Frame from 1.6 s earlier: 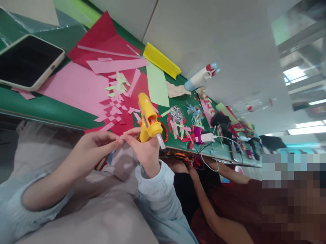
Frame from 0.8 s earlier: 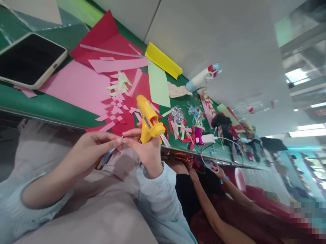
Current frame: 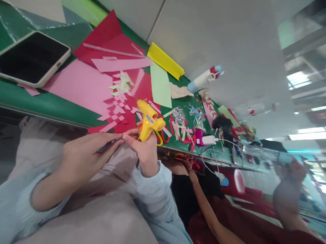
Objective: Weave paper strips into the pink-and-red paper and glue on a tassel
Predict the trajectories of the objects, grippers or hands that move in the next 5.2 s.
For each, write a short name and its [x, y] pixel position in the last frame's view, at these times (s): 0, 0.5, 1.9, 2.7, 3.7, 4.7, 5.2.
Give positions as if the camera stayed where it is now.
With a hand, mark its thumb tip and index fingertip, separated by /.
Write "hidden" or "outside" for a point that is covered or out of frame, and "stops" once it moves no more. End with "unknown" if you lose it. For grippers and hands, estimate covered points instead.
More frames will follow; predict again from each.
yellow hot glue gun: [149, 119] [149, 119] [133, 138] [132, 137] [131, 137] [138, 135] [136, 135]
blue tassel: [105, 146] [101, 141] [107, 139] [106, 139] [107, 138] [112, 126] [113, 127]
left hand: [119, 140]/[119, 136] [112, 137]/[112, 136] [105, 141]/[107, 139] [105, 141]/[105, 139] [105, 139]/[107, 140] [111, 128]/[108, 131] [112, 130]/[110, 131]
right hand: [122, 134]/[133, 127] [134, 128]/[137, 125] [132, 146]/[129, 163] [132, 146]/[130, 162] [132, 144]/[130, 162] [143, 140]/[134, 150] [141, 140]/[131, 150]

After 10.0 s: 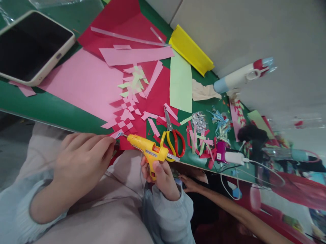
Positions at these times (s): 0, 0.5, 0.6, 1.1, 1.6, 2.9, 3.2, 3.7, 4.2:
blue tassel: [118, 139] [117, 138] [117, 139] [119, 144] [118, 145] [116, 147] stops
left hand: [112, 142]/[111, 144] [113, 142]/[111, 145] [113, 142]/[111, 145] [115, 150]/[114, 149] [112, 152]/[116, 140] stops

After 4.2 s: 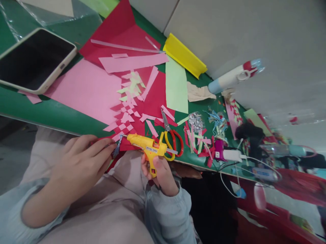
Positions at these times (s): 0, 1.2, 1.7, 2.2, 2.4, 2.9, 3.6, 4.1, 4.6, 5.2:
yellow hot glue gun: [149, 147] [149, 147] [146, 146] [151, 145] [152, 146] [176, 139] [159, 138] [190, 123] [184, 122] [187, 115]
left hand: [111, 153]/[114, 147] [111, 153]/[115, 147] [109, 153]/[114, 147] [108, 153]/[116, 148] [109, 153]/[115, 147] [100, 140]/[107, 138] [101, 107]/[107, 107] [109, 93]/[109, 97] unknown
right hand: [154, 154]/[142, 162] [155, 154]/[142, 161] [152, 154]/[140, 162] [157, 153]/[142, 160] [160, 154]/[144, 161] [175, 151]/[163, 151] [165, 148]/[167, 135] [190, 132]/[195, 127] [185, 127]/[187, 116] [141, 78]/[139, 73]

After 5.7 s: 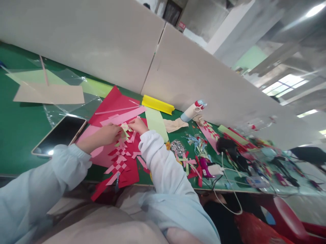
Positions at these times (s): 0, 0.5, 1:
woven pink, red and green paper ornament: [122, 150] [121, 150] [124, 143]
left hand: [121, 135]/[122, 136] [122, 124]/[121, 127] [115, 133]/[112, 134]
right hand: [128, 127]/[128, 128] [126, 125]/[128, 127] [132, 117]/[133, 119]

